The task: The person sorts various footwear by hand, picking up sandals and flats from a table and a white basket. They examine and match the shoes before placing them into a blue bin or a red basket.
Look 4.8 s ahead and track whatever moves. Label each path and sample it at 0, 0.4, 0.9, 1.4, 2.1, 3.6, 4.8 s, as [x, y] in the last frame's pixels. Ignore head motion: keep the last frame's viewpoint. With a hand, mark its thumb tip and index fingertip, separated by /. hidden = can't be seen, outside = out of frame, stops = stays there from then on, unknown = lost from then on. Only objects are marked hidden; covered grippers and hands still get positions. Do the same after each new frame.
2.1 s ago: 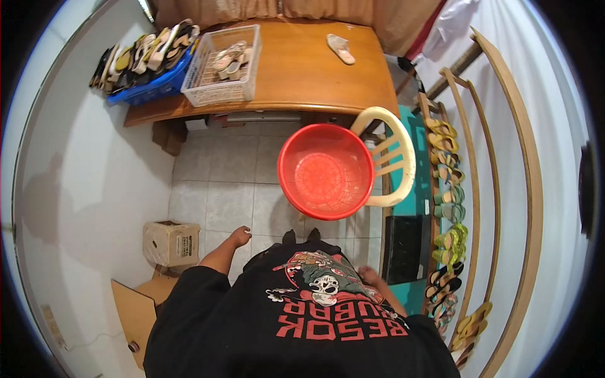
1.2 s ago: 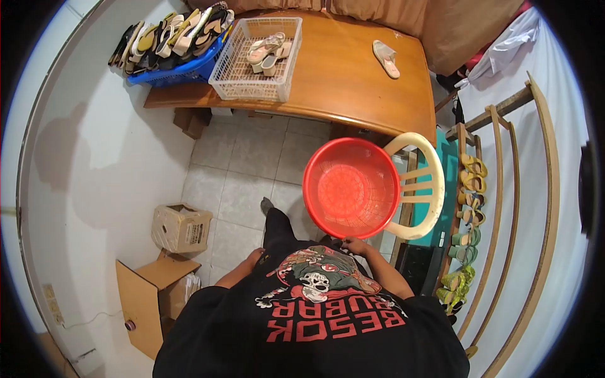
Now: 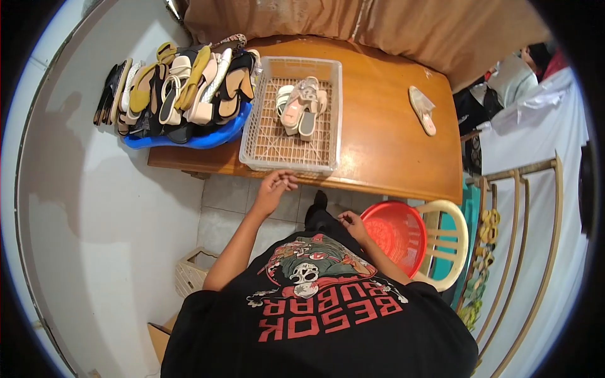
beige mesh flat: [423, 111] [423, 111] [421, 104] [419, 102] [401, 76] [409, 98] [394, 104]
floral sandal and mesh flat bundle: [300, 102] [300, 102] [306, 93] [306, 93] [317, 97] [370, 89] [370, 89]
white strappy sandal and beige mule bundle: [305, 121] [305, 121] [305, 121] [305, 121] [305, 121] [303, 109] [299, 98]
left hand: [287, 181]/[292, 173] [299, 119]/[299, 114] [306, 110]/[299, 96] [307, 102]/[292, 93] [302, 97]/[304, 98] [311, 125]/[295, 107] [299, 116]/[290, 110]
right hand: [339, 219]/[338, 216] [384, 140]/[382, 136] [425, 112]/[425, 117] [412, 122]/[419, 120] [315, 106]/[322, 94] [406, 116]/[417, 110] [306, 107]/[316, 101]

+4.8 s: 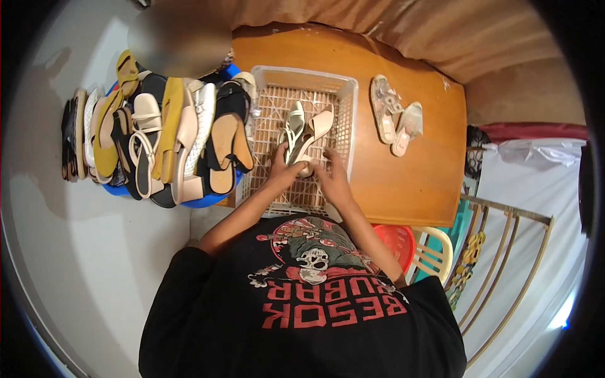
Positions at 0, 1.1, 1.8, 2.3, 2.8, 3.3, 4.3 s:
white strappy sandal and beige mule bundle: [305, 137] [435, 144] [429, 133] stops
left hand: [305, 163]/[292, 147] [420, 157]/[435, 151] [411, 158]/[421, 146] [389, 189]/[402, 175] [204, 218]/[208, 206] [227, 222]/[231, 201] [154, 210]/[152, 198]
right hand: [316, 162]/[327, 149] [429, 167]/[433, 155] [431, 150]/[428, 144] [417, 165]/[413, 163] [292, 126]/[292, 116] [228, 148]/[265, 124] [176, 181]/[170, 149]

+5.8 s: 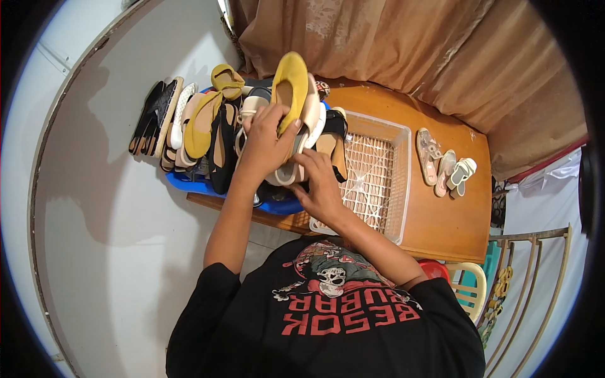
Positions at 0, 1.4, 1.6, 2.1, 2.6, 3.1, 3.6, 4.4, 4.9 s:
yellow flat and beige heel bundle: [292, 102] [365, 172] [370, 147] [376, 157] [393, 159] stops
left hand: [298, 124]/[287, 114] [378, 190]/[372, 183] [383, 169]/[380, 161] [383, 169]/[375, 163] [386, 174]/[379, 166] [381, 166]/[386, 174] [385, 173]/[386, 172] [395, 200]/[396, 183] [313, 173]/[318, 163]
right hand: [295, 185]/[297, 157] [381, 190]/[378, 191] [387, 163]/[385, 163] [385, 178]/[386, 175] [389, 191]/[399, 173] [399, 189]/[397, 172] [398, 184]/[396, 177] [397, 185]/[398, 176] [365, 154]/[366, 145]

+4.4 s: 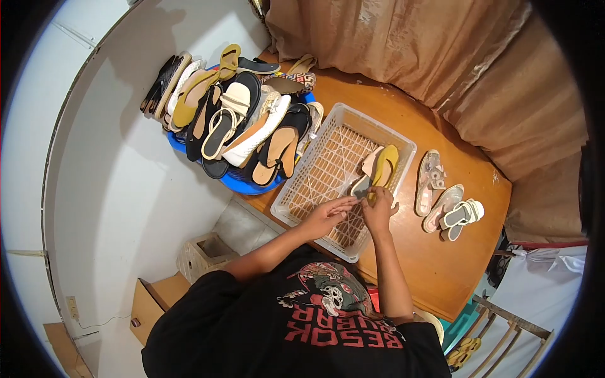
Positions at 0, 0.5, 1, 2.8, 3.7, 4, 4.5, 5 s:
black slingback flat: [201, 123] [201, 123] [199, 124] [188, 99] [335, 199] [331, 193] [341, 159] [344, 155]
white strappy sandal: [226, 120] [226, 120] [227, 120] [223, 109] [399, 194] [373, 207] [367, 166] [358, 164]
left hand: [344, 216]/[354, 198] [227, 162]/[236, 153] [193, 152]/[182, 135] [188, 146]/[198, 131] [308, 212]/[316, 193] [318, 212]/[318, 197] [333, 177]/[333, 172] [337, 180]/[330, 168]
right hand: [365, 201]/[371, 192] [303, 156]/[306, 147] [201, 177]/[210, 140] [184, 164]/[199, 130] [356, 220]/[364, 221] [355, 230]/[360, 229] [355, 186]/[359, 183] [346, 186]/[359, 176]

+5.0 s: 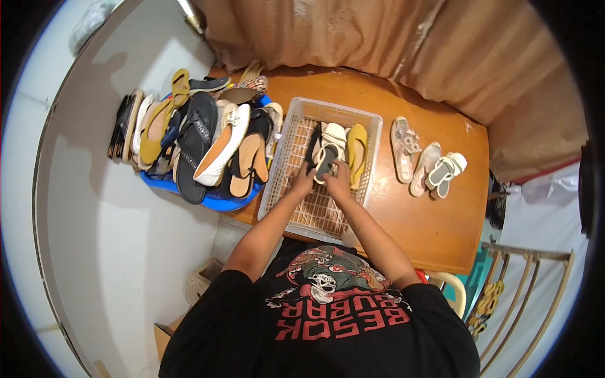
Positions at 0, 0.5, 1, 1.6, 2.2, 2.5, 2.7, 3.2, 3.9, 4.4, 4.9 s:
black flip-flop: [199, 134] [199, 134] [199, 134] [200, 140] [196, 134] [184, 126] [171, 127] [144, 145] [172, 165] [203, 169] [282, 196]
black flip-flop: [191, 180] [191, 180] [191, 180] [190, 183] [185, 180] [181, 178] [177, 175] [157, 189] [183, 215] [240, 226] [366, 251]
left hand: [314, 172]/[304, 163] [295, 213]/[295, 197] [211, 224]/[209, 215] [184, 188]/[176, 177] [176, 183]/[173, 173] [174, 187]/[171, 177] [170, 189]/[167, 177] [155, 203]/[148, 191] [158, 195]/[174, 178] [159, 202]/[216, 178] [246, 191]/[298, 181]
right hand: [324, 175]/[334, 162] [299, 201]/[297, 184] [270, 198]/[263, 199] [196, 222]/[196, 199] [189, 223]/[190, 195] [188, 226]/[189, 193] [188, 226]/[186, 190] [172, 227]/[169, 187] [177, 240]/[180, 201] [244, 259]/[253, 216] [381, 279]/[391, 256]

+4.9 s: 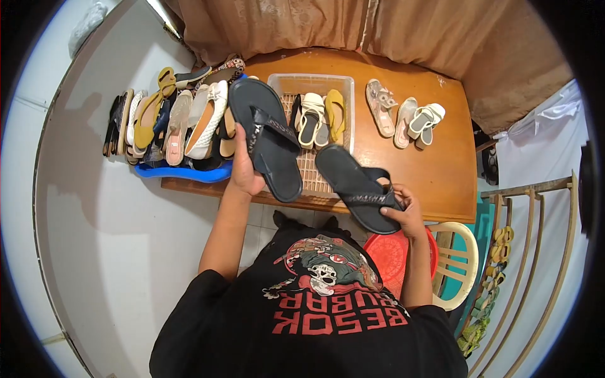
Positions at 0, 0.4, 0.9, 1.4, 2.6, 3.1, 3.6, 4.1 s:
black flip-flop: [266, 138] [295, 159] [279, 165] [299, 174] [303, 180] [281, 177] stops
black flip-flop: [358, 189] [330, 190] [318, 178] [322, 164] [318, 165] [308, 161] stops
left hand: [231, 126]/[277, 118] [289, 162]/[316, 162] [287, 168]/[314, 171] [319, 172]/[336, 178] [324, 188]/[332, 200] [273, 191]/[284, 185] [166, 173]/[170, 162] [133, 151]/[126, 140]
right hand: [380, 213]/[384, 188] [354, 205]/[354, 190] [338, 189]/[340, 180] [340, 165]/[341, 155] [326, 188]/[329, 171] [308, 172]/[308, 163] [189, 173]/[181, 170] [146, 148]/[139, 125]

